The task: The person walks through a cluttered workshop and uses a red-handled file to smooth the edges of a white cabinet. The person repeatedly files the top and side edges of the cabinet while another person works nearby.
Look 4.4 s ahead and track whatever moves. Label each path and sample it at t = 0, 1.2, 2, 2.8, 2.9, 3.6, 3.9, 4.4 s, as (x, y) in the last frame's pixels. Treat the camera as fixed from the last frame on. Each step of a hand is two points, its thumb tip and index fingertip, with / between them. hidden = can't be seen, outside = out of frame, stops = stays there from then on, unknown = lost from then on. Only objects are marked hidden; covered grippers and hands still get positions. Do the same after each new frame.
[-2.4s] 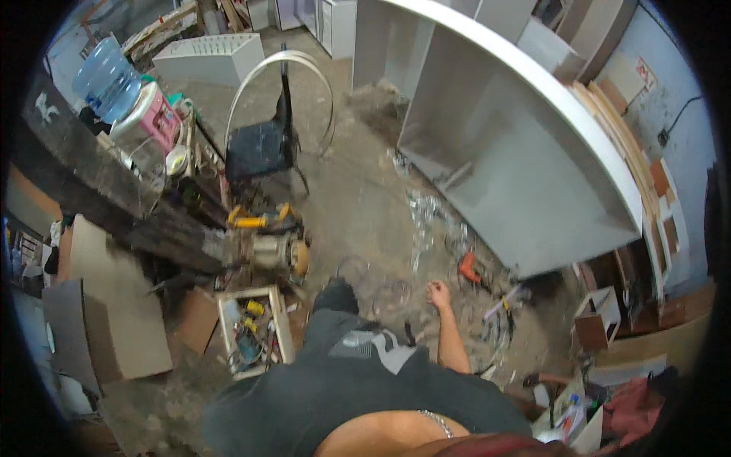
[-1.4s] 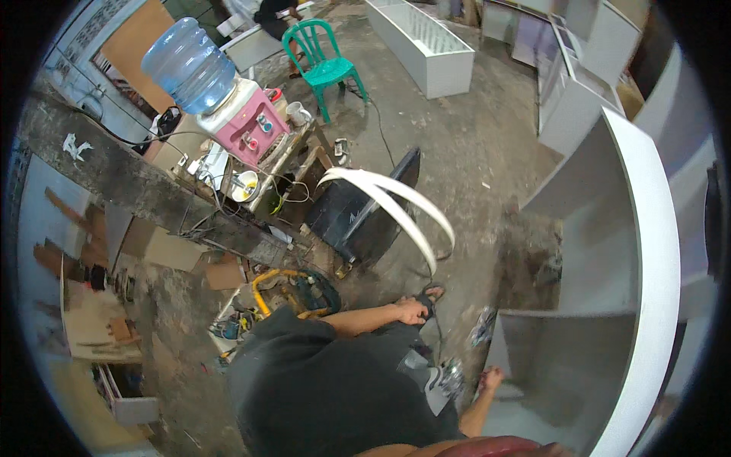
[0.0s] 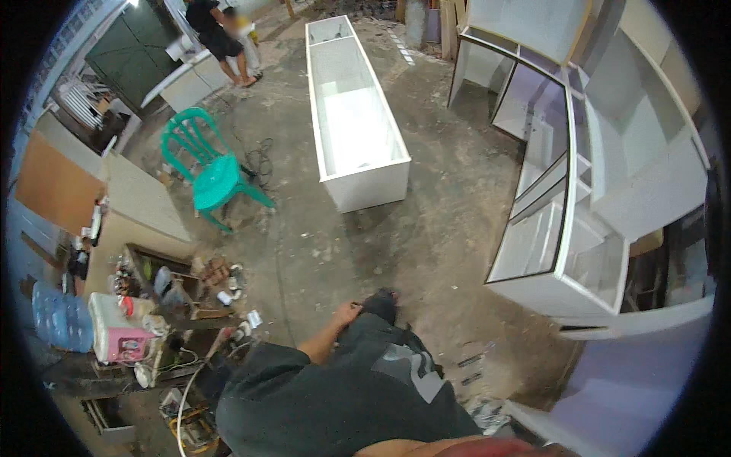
red-handled metal file: hidden hidden outside outside outside outside outside (296, 15)
left hand: (364, 312)/(361, 307) (411, 86)/(407, 91) (377, 22)/(374, 24) (342, 20)/(340, 25) (345, 20)/(343, 24) (369, 16)/(372, 19) (344, 26)/(346, 31) (346, 25)/(349, 28)
right hand: (455, 349)/(456, 349) (438, 87)/(438, 91) (387, 33)/(385, 36) outside outside outside outside (298, 24)/(296, 28)

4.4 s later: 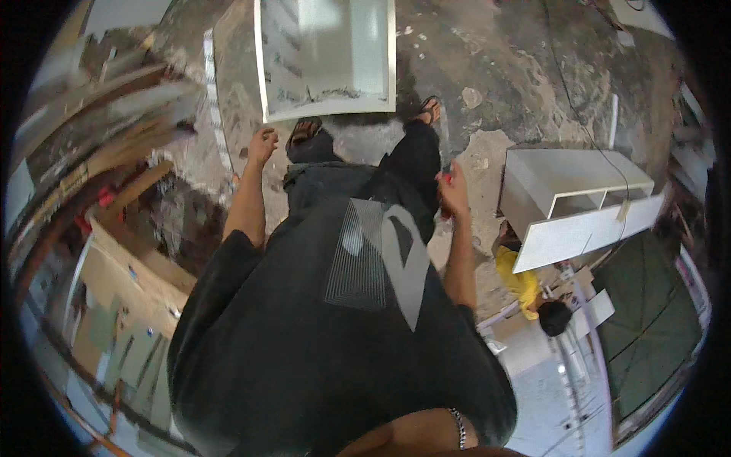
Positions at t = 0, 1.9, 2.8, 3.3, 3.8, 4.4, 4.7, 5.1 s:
red-handled metal file: (448, 174) hidden (253, 71) outside hidden hidden hidden hidden
right hand: (437, 176)/(447, 160) (389, 235)/(395, 231) (282, 92)/(292, 90) outside outside unknown

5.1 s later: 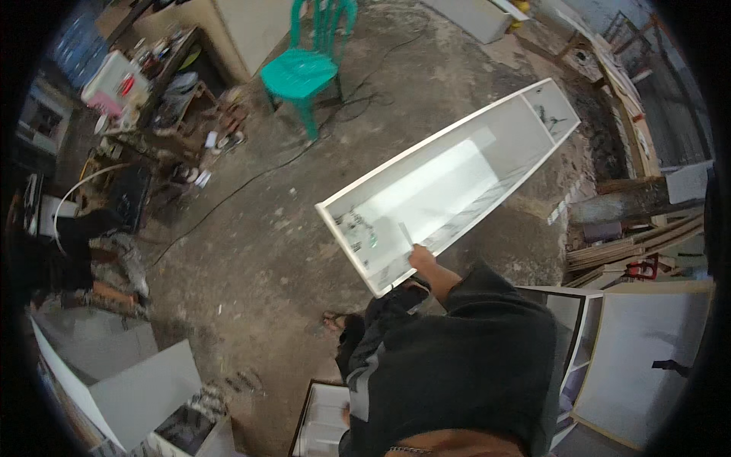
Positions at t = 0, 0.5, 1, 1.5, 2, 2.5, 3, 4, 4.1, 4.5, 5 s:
red-handled metal file: (409, 240) (405, 267) (400, 297) (415, 180) (421, 85) (502, 72) (543, 71) (538, 77) stops
left hand: (302, 387)/(302, 387) (217, 348)/(218, 348) (207, 247)/(209, 249) (261, 82)/(262, 82) (313, 88)/(311, 93) (468, 32)/(465, 35) (532, 52)/(530, 54) (524, 91)/(522, 88) stops
right hand: (404, 254)/(406, 251) (402, 292)/(405, 289) (392, 307)/(399, 305) (363, 261)/(364, 261) (422, 91)/(422, 96) (501, 70)/(502, 74) (540, 68)/(539, 72) (548, 71)/(543, 74) stops

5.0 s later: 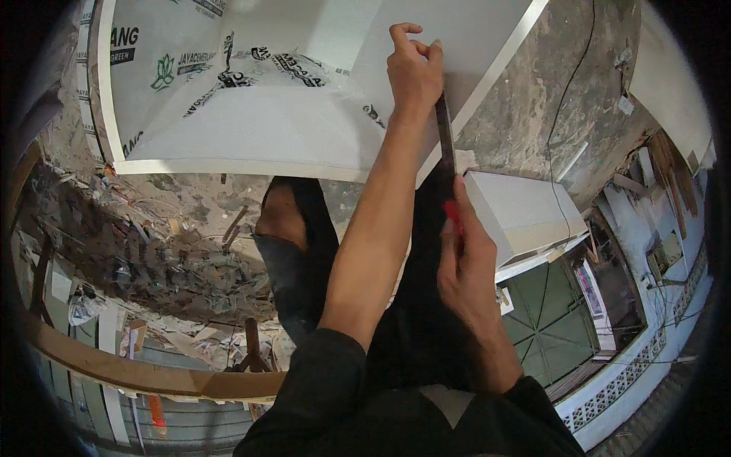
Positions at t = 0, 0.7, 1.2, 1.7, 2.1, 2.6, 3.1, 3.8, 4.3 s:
red-handled metal file: (447, 151) (433, 140) (439, 149) (425, 149) (421, 153) (426, 167) (418, 164) (429, 145) (421, 149)
left hand: (441, 49)/(417, 36) (422, 50)/(404, 39) (425, 55)/(410, 44) (418, 62)/(406, 54) (414, 61)/(399, 54) (420, 71)/(405, 66) (408, 75)/(395, 68) (418, 57)/(403, 48) (410, 71)/(397, 64)
right hand: (450, 225)/(463, 177) (436, 215)/(449, 168) (437, 226)/(450, 179) (428, 228)/(441, 182) (421, 222)/(435, 178) (421, 237)/(437, 189) (416, 237)/(430, 190) (431, 218)/(445, 171) (427, 228)/(439, 181)

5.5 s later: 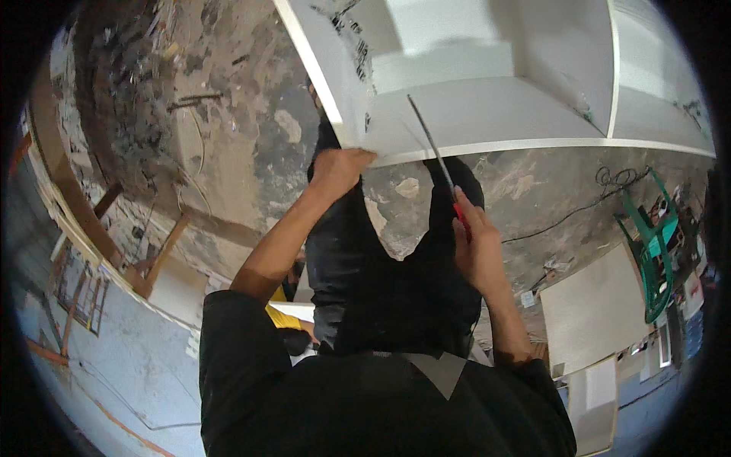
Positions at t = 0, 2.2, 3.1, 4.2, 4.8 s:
red-handled metal file: (440, 162) (408, 165) (404, 153) (397, 162) (400, 160)
left hand: (357, 164)/(372, 153) (465, 126)/(448, 127) (458, 122)/(443, 123) (457, 125)/(442, 126) (432, 101)/(423, 112)
right hand: (460, 221)/(461, 187) (375, 192)/(406, 177) (373, 183)/(398, 169) (359, 181)/(391, 168) (363, 193)/(389, 183)

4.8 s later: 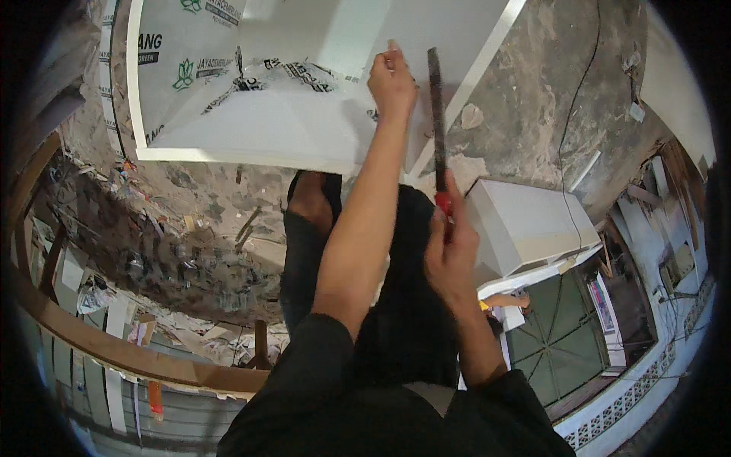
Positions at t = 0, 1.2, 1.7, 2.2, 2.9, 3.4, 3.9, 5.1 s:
red-handled metal file: (440, 139) (463, 113) (453, 116) (446, 110) (444, 99) (440, 88) (447, 108) (449, 87)
left hand: (399, 45)/(405, 60) (441, 172)/(406, 162) (407, 104)/(401, 108) (403, 102)/(394, 100) (408, 96)/(398, 93) (402, 94)/(393, 95) (411, 101)/(398, 100) (411, 96)/(395, 95)
right hand: (440, 209)/(454, 173) (564, 114)/(517, 103) (504, 126)/(473, 119) (500, 121)/(468, 113) (486, 105)/(458, 99) (481, 82)/(455, 83) (492, 116)/(468, 111) (489, 85)/(463, 84)

